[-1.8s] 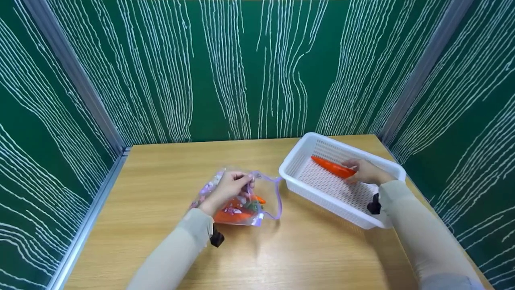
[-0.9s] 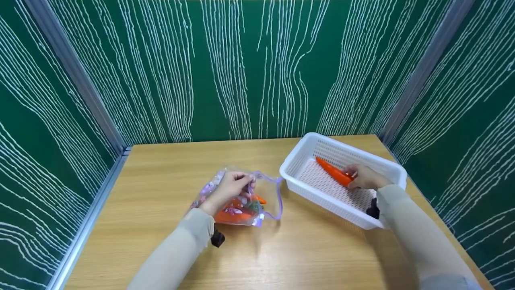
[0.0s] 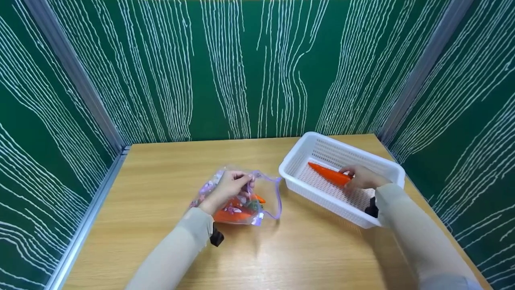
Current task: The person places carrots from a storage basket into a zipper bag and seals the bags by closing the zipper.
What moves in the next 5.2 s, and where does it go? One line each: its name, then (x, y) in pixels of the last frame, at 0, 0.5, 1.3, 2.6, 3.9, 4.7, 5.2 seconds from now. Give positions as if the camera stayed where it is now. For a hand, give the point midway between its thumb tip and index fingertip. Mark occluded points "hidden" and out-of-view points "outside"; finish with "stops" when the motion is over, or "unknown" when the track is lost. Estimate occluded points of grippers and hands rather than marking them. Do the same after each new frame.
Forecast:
red-orange carrot: (330, 175) (330, 171) (328, 161) (313, 168) (296, 190) (280, 199) (270, 200)
right hand: (351, 179) (352, 173) (351, 165) (338, 169) (323, 188) (306, 197) (295, 199)

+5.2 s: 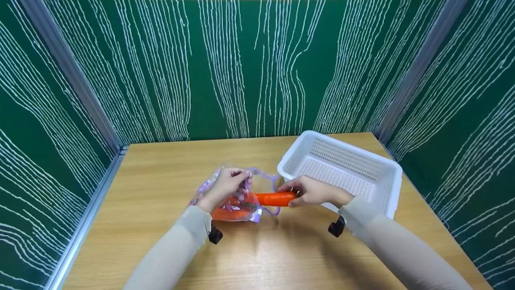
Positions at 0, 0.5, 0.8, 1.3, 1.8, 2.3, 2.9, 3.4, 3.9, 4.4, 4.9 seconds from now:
red-orange carrot: (269, 199) (261, 203) (254, 204) (249, 205) (248, 206) (243, 207) (238, 208) stops
right hand: (293, 197) (284, 199) (276, 200) (270, 204) (276, 202) (273, 203) (272, 202) (282, 190) (286, 183) (280, 181) (278, 180)

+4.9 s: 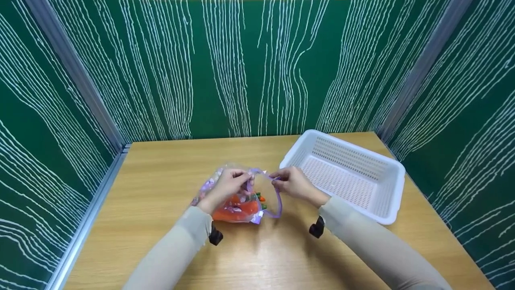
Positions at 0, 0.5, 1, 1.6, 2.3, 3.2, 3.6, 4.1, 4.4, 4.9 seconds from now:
red-orange carrot: (240, 209) (240, 209) (243, 210) hidden hidden hidden hidden hidden (249, 197) (246, 197)
clear zipper bag with purple seal: (239, 198) (238, 198) (241, 196) (241, 193) (241, 192) (245, 189) (253, 181) (250, 176) stops
left hand: (263, 176) (265, 177) (265, 179) (273, 196) (276, 223) (272, 209) (261, 190) (243, 166) (232, 155) (223, 147)
right hand: (281, 178) (285, 172) (287, 167) (288, 166) (288, 166) (293, 163) (297, 158) (301, 152) (306, 150) (306, 155)

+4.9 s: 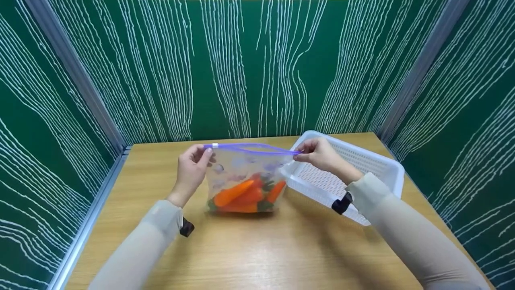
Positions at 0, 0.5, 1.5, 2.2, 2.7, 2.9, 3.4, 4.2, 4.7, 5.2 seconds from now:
right hand: (304, 155) (305, 149) (279, 139) (252, 142) (234, 145) (230, 145) (223, 147) (226, 149) (234, 147) (248, 147)

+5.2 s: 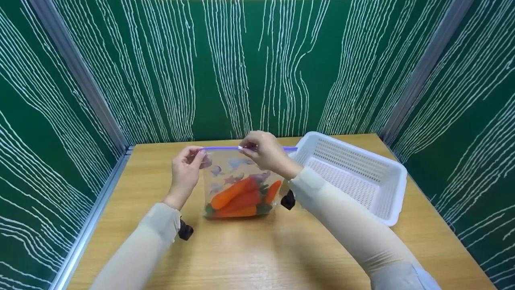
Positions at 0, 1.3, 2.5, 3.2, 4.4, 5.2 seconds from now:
left hand: (216, 149) (207, 149) (203, 149) (221, 168) (226, 187) (224, 195)
right hand: (250, 148) (280, 149) (292, 151) (285, 160) (272, 184) (275, 187)

